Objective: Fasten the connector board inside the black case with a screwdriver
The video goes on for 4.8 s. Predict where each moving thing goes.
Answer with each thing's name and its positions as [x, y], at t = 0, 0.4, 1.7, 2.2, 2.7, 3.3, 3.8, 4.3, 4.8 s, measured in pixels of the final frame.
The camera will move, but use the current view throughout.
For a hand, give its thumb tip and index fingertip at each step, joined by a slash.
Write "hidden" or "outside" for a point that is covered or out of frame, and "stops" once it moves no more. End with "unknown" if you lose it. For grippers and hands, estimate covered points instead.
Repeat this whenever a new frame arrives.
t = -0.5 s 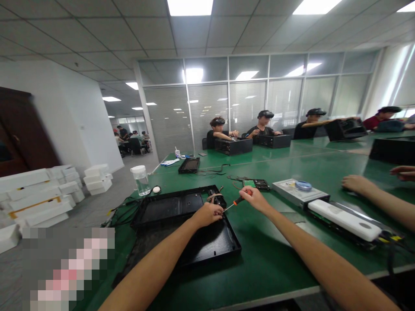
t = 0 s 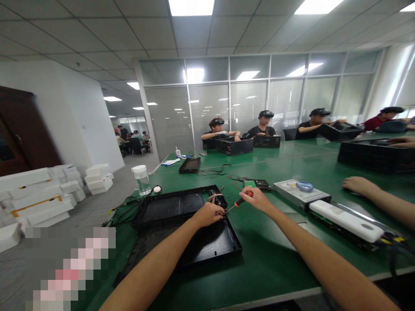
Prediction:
orange-handled screwdriver: [238, 203] [238, 203] [226, 195] [248, 201] [258, 180] [228, 236] [244, 251] [248, 216] [251, 193]
black case panel with ribbon cable: [178, 206] [178, 206] [178, 206] [178, 206] [178, 206] [175, 204] [179, 203] [170, 229] [179, 243]
black case panel with connector board: [188, 244] [188, 244] [188, 244] [188, 244] [188, 244] [185, 243] [192, 245] [189, 196] [191, 203]
left hand: [223, 218]/[225, 217] [223, 218]/[226, 217] [224, 218]/[227, 213] [221, 219]/[223, 219] [225, 226]/[225, 229] [207, 205]/[205, 198] [189, 215]/[190, 210] [179, 263]/[179, 257] [187, 285]/[187, 279]
right hand: [241, 195]/[243, 198] [241, 195]/[243, 199] [221, 186]/[226, 188] [253, 184]/[251, 193] [268, 179]/[268, 186] [237, 245]/[229, 236] [248, 257]/[248, 253] [227, 212]/[221, 205] [250, 197]/[250, 198]

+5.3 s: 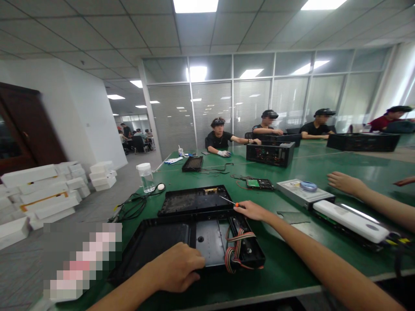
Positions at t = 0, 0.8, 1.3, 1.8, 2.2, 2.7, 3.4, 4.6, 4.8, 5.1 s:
orange-handled screwdriver: [238, 206] [240, 209] [240, 207] [238, 206] [241, 199] [242, 195] [247, 195] [228, 185] [229, 184] [229, 188]
left hand: [197, 282]/[197, 276] [203, 215]/[202, 206] [206, 214]/[212, 209] [212, 208]/[213, 209] [224, 207]/[227, 206] [227, 210]/[229, 211] [227, 213]/[229, 212] [224, 206]/[225, 208] stops
right hand: [235, 209]/[238, 215] [240, 209]/[248, 219] [239, 210]/[244, 217] [236, 210]/[240, 216] [238, 200]/[244, 207] [241, 199]/[243, 202] [253, 185]/[252, 189] [226, 176]/[229, 180] [227, 175]/[231, 178] [227, 181]/[232, 182]

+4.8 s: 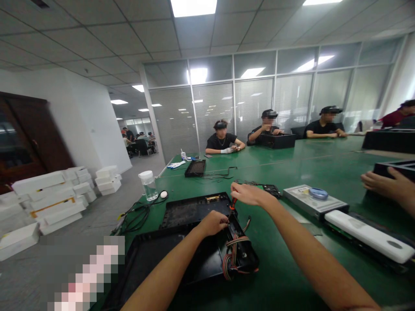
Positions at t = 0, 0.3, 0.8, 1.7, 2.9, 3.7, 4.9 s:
orange-handled screwdriver: [233, 205] [233, 210] [262, 197] [257, 218] [245, 241] [255, 216] [251, 218]
black case panel with ribbon cable: [187, 257] [187, 257] [187, 257] [187, 257] [186, 243] [190, 225] [190, 225]
black case panel with connector board: [196, 211] [196, 211] [196, 211] [196, 211] [192, 208] [199, 261] [200, 265]
left hand: [228, 227]/[228, 229] [229, 230]/[230, 231] [229, 233]/[231, 231] [219, 244]/[210, 241] [205, 234]/[204, 229] [208, 257]/[207, 243] [234, 231]/[238, 226]
right hand: [231, 195]/[235, 197] [231, 202]/[236, 202] [272, 193]/[266, 198] [254, 210]/[255, 220] [245, 245]/[241, 241] [250, 219]/[252, 224] [247, 221]/[252, 227]

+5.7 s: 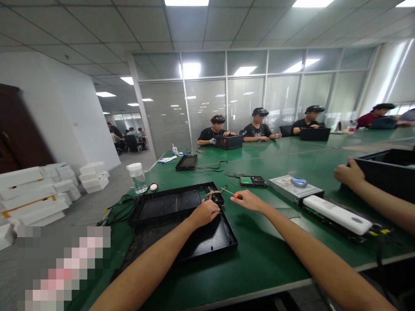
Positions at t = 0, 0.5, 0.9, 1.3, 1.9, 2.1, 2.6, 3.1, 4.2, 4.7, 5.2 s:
orange-handled screwdriver: [237, 195] [237, 196] [242, 197] [231, 199] [230, 199] [231, 199] [230, 199] [225, 199] [231, 198] [237, 187] [244, 175]
left hand: [221, 213]/[222, 214] [221, 215]/[222, 217] [220, 214]/[222, 215] [219, 214]/[222, 212] [219, 214]/[221, 213] [219, 215]/[221, 213] [219, 215]/[221, 213] [220, 215]/[221, 213] [219, 215]/[221, 211] [221, 224]/[222, 226] [218, 214]/[219, 207]
right hand: [232, 199]/[237, 203] [238, 202]/[237, 198] [244, 182]/[242, 186] [236, 188]/[237, 192] [234, 191]/[234, 192] [234, 190]/[235, 192] [234, 191]/[234, 193] [224, 189]/[229, 190] [234, 187]/[236, 193] unknown

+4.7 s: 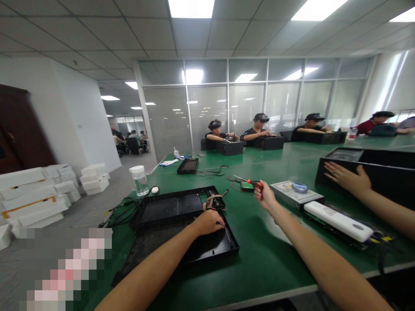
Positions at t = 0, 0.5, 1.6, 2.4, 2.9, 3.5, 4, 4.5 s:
orange-handled screwdriver: [240, 191] [246, 179] hidden [240, 199] [241, 204] [237, 203] [237, 201] [233, 197]
black case panel with ribbon cable: [176, 207] [176, 207] [177, 213] [184, 233] [180, 239] [179, 239] [177, 244] [177, 244]
left hand: [224, 227]/[225, 229] [221, 217]/[222, 210] [193, 227]/[194, 224] [200, 217]/[200, 210] [191, 216]/[190, 213] [203, 210]/[205, 212] [219, 211]/[221, 212] [217, 215]/[220, 215]

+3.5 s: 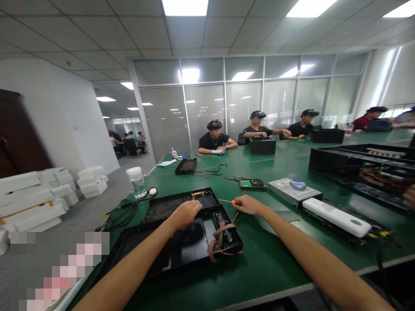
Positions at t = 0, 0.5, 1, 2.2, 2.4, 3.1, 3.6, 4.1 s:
orange-handled screwdriver: [235, 203] [234, 201] [230, 197] [231, 201] [229, 202] [225, 202] [216, 202] [219, 198]
left hand: [199, 212]/[201, 213] [216, 212]/[218, 212] [214, 215]/[217, 216] stops
right hand: [234, 207]/[237, 208] [235, 205]/[238, 206] [235, 202]/[234, 196] [236, 193]/[235, 197] [235, 195]/[235, 199] [224, 199]/[232, 201] [209, 188]/[218, 190] [215, 185]/[224, 188]

